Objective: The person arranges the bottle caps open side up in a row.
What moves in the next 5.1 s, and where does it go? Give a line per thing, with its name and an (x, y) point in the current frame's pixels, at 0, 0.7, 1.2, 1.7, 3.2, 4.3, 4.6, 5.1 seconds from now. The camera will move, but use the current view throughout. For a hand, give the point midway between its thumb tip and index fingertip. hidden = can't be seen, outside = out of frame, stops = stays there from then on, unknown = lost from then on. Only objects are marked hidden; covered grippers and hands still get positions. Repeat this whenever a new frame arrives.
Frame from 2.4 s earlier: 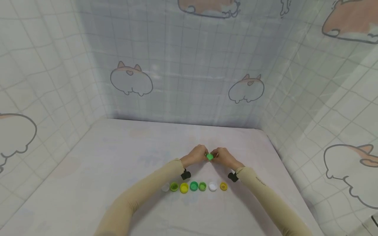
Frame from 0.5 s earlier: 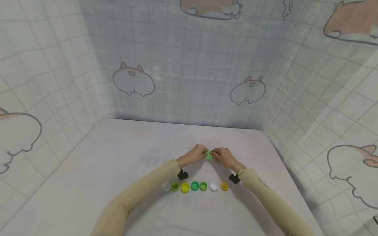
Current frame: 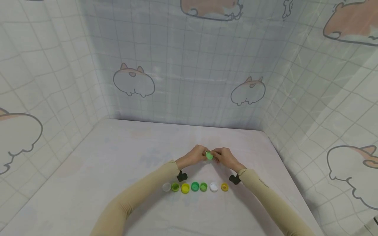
bright green bottle cap: (209, 155) (208, 157) (210, 158) (219, 165) (235, 185) stops
left hand: (204, 157) (202, 160) (204, 162) (214, 170) (226, 190) (224, 184) (219, 181) (204, 166)
right hand: (205, 155) (203, 159) (205, 161) (215, 168) (232, 189) (224, 183) (219, 179) (210, 167)

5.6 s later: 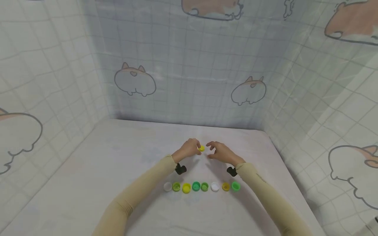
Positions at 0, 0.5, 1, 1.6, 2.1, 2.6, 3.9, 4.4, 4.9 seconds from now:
small yellow bottle cap: (202, 148) (202, 148) (202, 149) (201, 150) (200, 152) (202, 156) (202, 161) stops
left hand: (196, 152) (194, 149) (195, 150) (194, 153) (194, 154) (196, 158) (198, 160) (197, 163) (197, 166)
right hand: (202, 152) (197, 150) (198, 150) (197, 152) (196, 153) (197, 158) (198, 160) (197, 162) (198, 165)

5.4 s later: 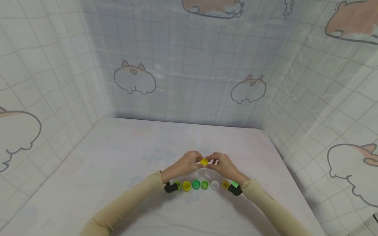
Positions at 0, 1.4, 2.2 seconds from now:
small yellow bottle cap: (204, 162) (242, 178) (246, 184)
left hand: (200, 165) (237, 181) (238, 187)
right hand: (200, 165) (239, 181) (242, 186)

